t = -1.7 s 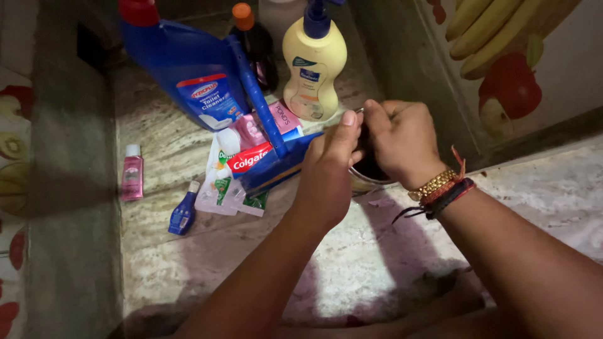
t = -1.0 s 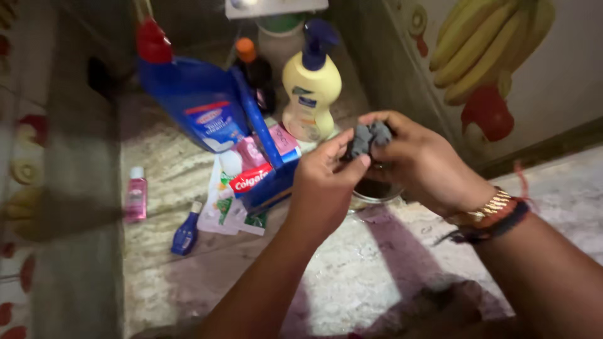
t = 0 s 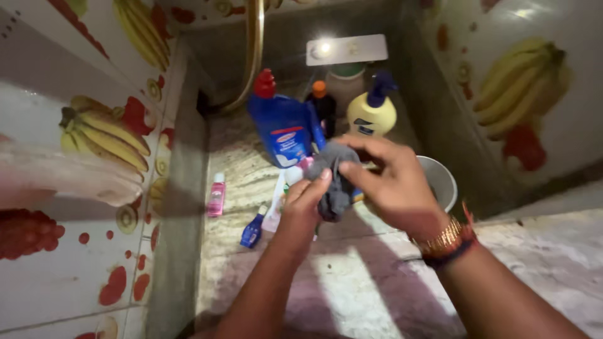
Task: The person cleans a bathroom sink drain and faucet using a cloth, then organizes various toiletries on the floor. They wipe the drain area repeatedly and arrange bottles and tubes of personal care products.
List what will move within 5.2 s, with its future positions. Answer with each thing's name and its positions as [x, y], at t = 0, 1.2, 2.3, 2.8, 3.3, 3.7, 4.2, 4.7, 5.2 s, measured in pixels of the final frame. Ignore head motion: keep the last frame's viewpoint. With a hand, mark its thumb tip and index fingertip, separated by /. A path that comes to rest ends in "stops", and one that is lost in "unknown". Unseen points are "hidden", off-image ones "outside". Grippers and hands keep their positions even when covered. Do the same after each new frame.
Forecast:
grey cloth: [334, 179] [356, 177] [348, 170] [331, 163] [337, 161] [342, 157] [335, 170] [343, 157] [336, 162]
left hand: [326, 173]/[343, 170] [367, 205]/[355, 171] [337, 169]/[327, 154] [309, 147]/[314, 143] [281, 164]/[292, 147] [343, 173]/[327, 158] [328, 166]/[323, 162] [345, 176]/[330, 155] [335, 166]/[331, 163]
right hand: [347, 167]/[337, 145] [360, 161]/[353, 157] [340, 198]/[331, 160] [342, 179]/[335, 177] [364, 157]/[349, 154] [355, 155]/[352, 138] [347, 162]/[351, 162] [347, 157]/[341, 151] [340, 162]/[330, 144]

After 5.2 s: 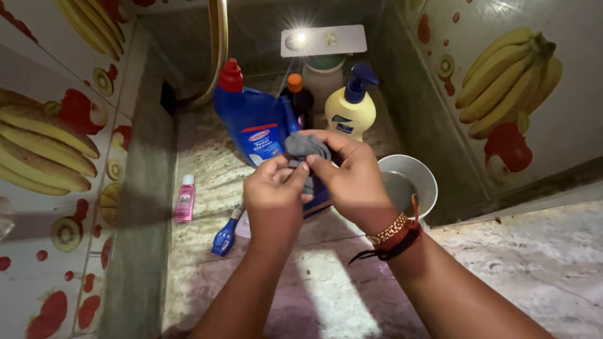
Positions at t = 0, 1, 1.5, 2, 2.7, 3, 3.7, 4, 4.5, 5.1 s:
grey cloth: [306, 155] [305, 150] [309, 159] [299, 155] [334, 2] outside hidden hidden hidden hidden
left hand: [305, 161]/[301, 157] [305, 161]/[295, 136] [319, 180]/[303, 142] [304, 159]/[308, 147] unknown
right hand: [309, 156]/[299, 136] [314, 168]/[301, 129] [325, 178]/[304, 120] [320, 150]/[303, 135] [371, 26]/outside outside unknown

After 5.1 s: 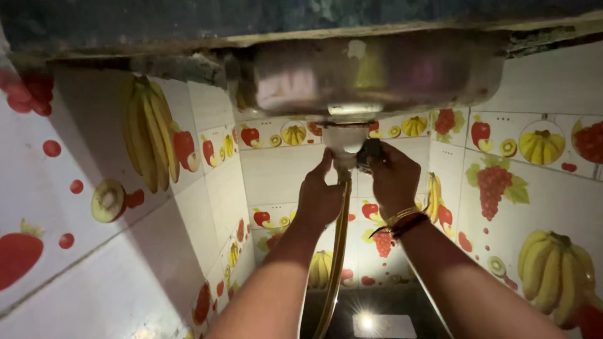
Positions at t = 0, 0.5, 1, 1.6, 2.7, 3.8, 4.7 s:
grey cloth: [369, 153] [348, 177] [364, 182] [360, 188] [352, 215] [352, 227] [349, 189]
left hand: [346, 182]/[327, 148] [322, 181]/[324, 166] [348, 188]/[342, 193] [342, 196]/[350, 200] [327, 163]/[349, 181] [327, 181]/[335, 196] [326, 181]/[334, 199]
right hand: [369, 158]/[370, 144] [346, 190]/[342, 173] [361, 190]/[367, 172] [355, 200]/[356, 184] [350, 221]/[348, 207] [349, 226]/[348, 212] [342, 205]/[339, 197]

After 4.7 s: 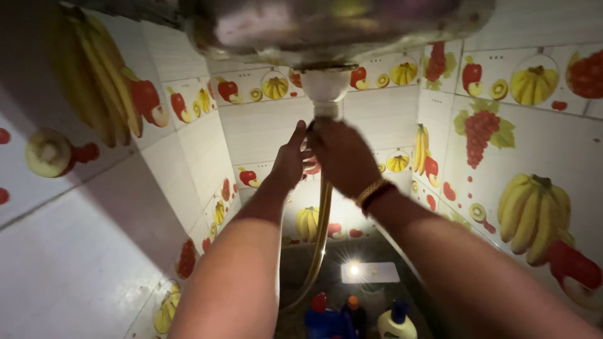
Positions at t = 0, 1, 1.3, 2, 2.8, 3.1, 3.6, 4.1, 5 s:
grey cloth: [321, 130] [322, 124] [330, 129] [317, 107] [317, 161] [322, 143] [323, 168] [339, 175] [328, 132]
left hand: [300, 124]/[312, 145] [302, 119]/[319, 130] [303, 118]/[311, 123] [296, 113]/[313, 114] [298, 119]/[313, 125] [305, 129]/[315, 148] [313, 132]/[320, 163] [319, 151]/[323, 154] [312, 125]/[328, 151]
right hand: [314, 147]/[312, 139] [317, 132]/[320, 117] [343, 145]/[332, 132] [315, 124]/[313, 107] [321, 168]/[317, 157] [329, 154]/[322, 142] [331, 166]/[321, 159] [334, 176]/[326, 169] [335, 142]/[333, 119]

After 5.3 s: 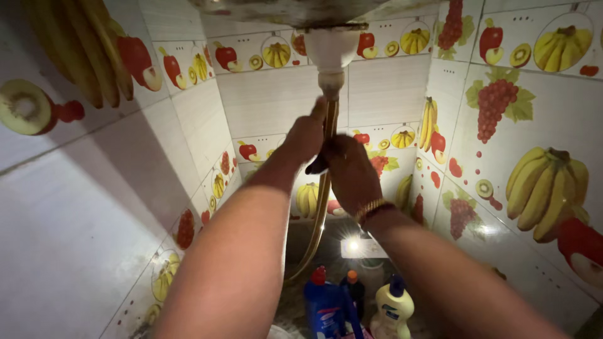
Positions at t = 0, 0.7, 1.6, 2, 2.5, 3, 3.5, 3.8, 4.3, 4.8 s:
grey cloth: [320, 161] [325, 161] [344, 102] [338, 138] [336, 140] [331, 157] [337, 129] [332, 170] [392, 190] [443, 317]
left hand: [322, 100]/[323, 125] [325, 100]/[323, 129] [328, 105]/[340, 135] [334, 106]/[340, 137] [334, 137]/[336, 142] [326, 155]/[329, 160] [315, 162]/[319, 164] [317, 172]/[321, 174] [375, 205]/[373, 203] [432, 321]/[429, 312]
right hand: [326, 162]/[319, 149] [335, 161]/[328, 149] [342, 112]/[338, 105] [336, 140]/[340, 125] [332, 138]/[345, 134] [344, 149]/[341, 142] [341, 129]/[353, 115] [331, 176]/[336, 163] [379, 193]/[375, 178] [461, 329]/[445, 302]

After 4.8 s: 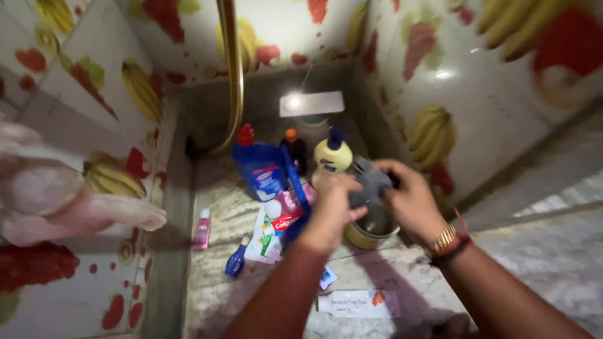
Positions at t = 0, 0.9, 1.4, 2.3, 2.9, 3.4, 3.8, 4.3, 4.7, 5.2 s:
grey cloth: [369, 184] [371, 230] [371, 227] [378, 206] [388, 207] [383, 199] [392, 193] [387, 208] [377, 208] [374, 218]
left hand: [357, 189]/[358, 181] [352, 267]/[363, 239] [348, 263]/[359, 229] [373, 235]/[365, 222] [377, 215]/[380, 199] [363, 199]/[360, 189] [390, 193]/[382, 185] [364, 237]/[363, 210] [363, 217]/[369, 205] [365, 223]/[367, 206]
right hand: [385, 192]/[372, 168] [376, 239]/[380, 241] [374, 231]/[382, 230] [413, 197]/[400, 193] [392, 230]/[392, 196] [404, 212]/[399, 202] [381, 223]/[387, 213] [399, 209]/[384, 191] [392, 209]/[375, 198] [367, 235]/[363, 198]

